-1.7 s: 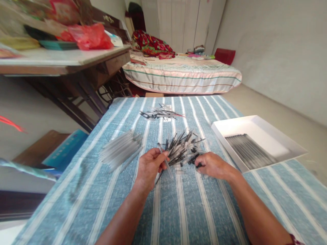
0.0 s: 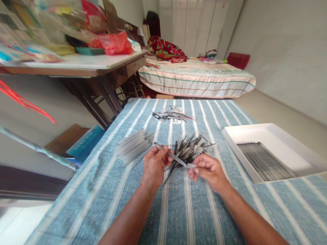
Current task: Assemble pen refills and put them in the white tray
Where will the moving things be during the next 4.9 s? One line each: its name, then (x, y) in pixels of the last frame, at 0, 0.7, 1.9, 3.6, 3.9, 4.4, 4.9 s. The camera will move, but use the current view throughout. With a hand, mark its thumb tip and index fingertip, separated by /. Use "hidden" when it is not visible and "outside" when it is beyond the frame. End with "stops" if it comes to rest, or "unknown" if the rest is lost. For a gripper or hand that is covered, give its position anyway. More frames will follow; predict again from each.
translucent gray pen barrel: (173, 156) (176, 155) (189, 160) hidden hidden hidden hidden
left hand: (170, 148)/(168, 150) (173, 149)/(170, 150) (192, 159)/(191, 159) (147, 155)/(147, 158) (150, 155)/(149, 158) (167, 154)/(169, 148) (173, 157)/(176, 152)
right hand: (193, 169)/(195, 167) (191, 167)/(194, 165) (198, 171)/(198, 174) (270, 156)/(275, 161) (237, 159)/(234, 161) (198, 165)/(198, 168) (192, 168)/(194, 171)

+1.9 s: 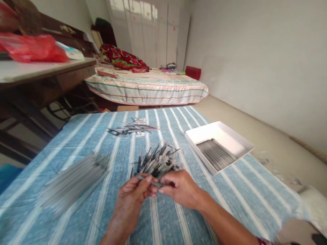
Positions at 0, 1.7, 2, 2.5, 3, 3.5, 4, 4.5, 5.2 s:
translucent gray pen barrel: hidden hidden hidden (127, 189) (130, 187) (138, 187) (143, 190) (142, 193) (142, 195)
left hand: (153, 179)/(152, 180) (98, 192)/(99, 195) (104, 189)/(102, 195) (125, 182)/(129, 173) (133, 184)/(138, 175) (139, 189)/(145, 179) (145, 195)/(152, 187) (145, 198)/(154, 195) (147, 201)/(151, 198)
right hand: (161, 190)/(163, 193) (222, 152)/(226, 154) (198, 164)/(197, 165) (165, 181)/(166, 184) (160, 187)/(162, 189) (155, 191)/(151, 194) (151, 192)/(155, 188) (151, 192)/(153, 191) (150, 193)/(154, 198)

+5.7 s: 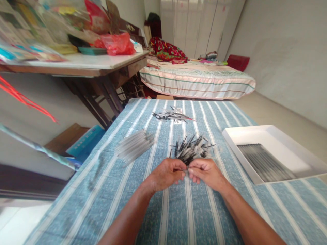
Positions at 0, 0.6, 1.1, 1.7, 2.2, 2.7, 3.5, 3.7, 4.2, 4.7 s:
translucent gray pen barrel: (181, 170) (176, 166) (177, 166) (179, 166) (182, 164) (186, 163) (189, 163) (190, 164) (190, 167) (189, 167)
left hand: (186, 175)/(188, 175) (177, 169)/(178, 169) (175, 168)/(176, 171) (185, 171)/(179, 176) (187, 167)/(184, 177) (190, 166)/(191, 172) (189, 166)/(193, 161) (190, 168)/(194, 167) (192, 170)/(193, 176) (191, 169)/(190, 177)
right hand: (189, 170)/(190, 171) (193, 171)/(194, 174) (191, 169)/(191, 174) (196, 155)/(197, 158) (202, 152)/(203, 153) (192, 166)/(190, 161) (196, 167)/(196, 165) (198, 165)/(197, 163) (194, 167)/(193, 167) (192, 168)/(191, 168)

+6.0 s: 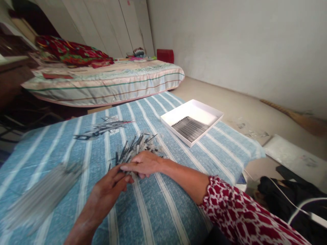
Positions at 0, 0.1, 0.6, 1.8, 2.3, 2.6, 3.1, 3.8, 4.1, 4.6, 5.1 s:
translucent gray pen barrel: (123, 171) (123, 171) (124, 173) (123, 177) (94, 191) (91, 191) (90, 192) (90, 192) (92, 191) (95, 191) (99, 185)
left hand: (131, 175)/(130, 166) (131, 176)/(129, 166) (131, 178)/(127, 170) (125, 183)/(121, 188) (97, 179)/(95, 185) (93, 181)/(92, 184) (80, 185)/(83, 189) (78, 186)/(80, 190) (84, 185)/(86, 189) (92, 184)/(94, 187) (99, 180)/(102, 182)
right hand: (120, 174)/(133, 177) (118, 176)/(133, 177) (118, 175)/(133, 177) (125, 166)/(137, 172) (140, 174)/(140, 174) (139, 178)/(139, 179) (127, 187)/(132, 188) (122, 193)/(127, 191) (122, 192)/(126, 192) (120, 191)/(125, 195) (117, 187)/(120, 192)

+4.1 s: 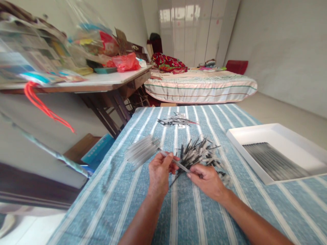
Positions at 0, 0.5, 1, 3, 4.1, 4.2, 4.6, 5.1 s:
translucent gray pen barrel: hidden hidden hidden (142, 150) (169, 158) (171, 158) (182, 166) (190, 170)
thin black pen refill: hidden hidden hidden hidden (216, 160) (216, 160) (217, 161) (204, 163)
left hand: (175, 154)/(173, 158) (178, 156)/(176, 159) (184, 156)/(182, 159) (142, 151)/(142, 150) (168, 157)/(170, 156) (171, 159)/(172, 157) (182, 172)/(182, 176) (195, 175)/(187, 180)
right hand: (190, 175)/(192, 178) (190, 174)/(192, 180) (189, 170)/(189, 175) (243, 148)/(242, 149) (212, 157)/(209, 158) (212, 157)/(210, 158) (212, 157)/(210, 159) (206, 160)/(204, 160)

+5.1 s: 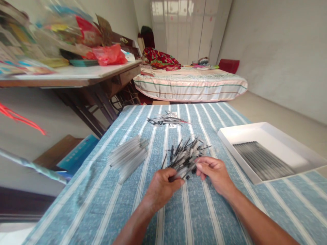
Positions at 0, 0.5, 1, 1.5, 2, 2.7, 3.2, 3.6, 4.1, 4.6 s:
translucent gray pen barrel: (179, 176) (183, 175) (183, 175) (186, 176) (182, 169) (185, 169) (185, 168) (185, 170) (187, 172) (186, 175)
thin black pen refill: (193, 167) (202, 164) (200, 165) (195, 170) hidden hidden hidden hidden hidden hidden
left hand: (184, 181)/(175, 187) (185, 175)/(184, 189) (186, 177)/(182, 192) (188, 179)/(184, 195) (183, 172)/(185, 182) (186, 174)/(189, 171) (185, 174)/(188, 174) (186, 175)/(189, 172) (187, 178)/(191, 178) (185, 181)/(186, 189)
right hand: (196, 165)/(194, 164) (216, 153)/(216, 158) (214, 155)/(213, 158) (204, 167)/(202, 167) (191, 179)/(188, 179) (190, 183)/(187, 185) (192, 179)/(189, 183) (194, 168)/(193, 166) (194, 169)/(193, 166) (191, 173)/(191, 173)

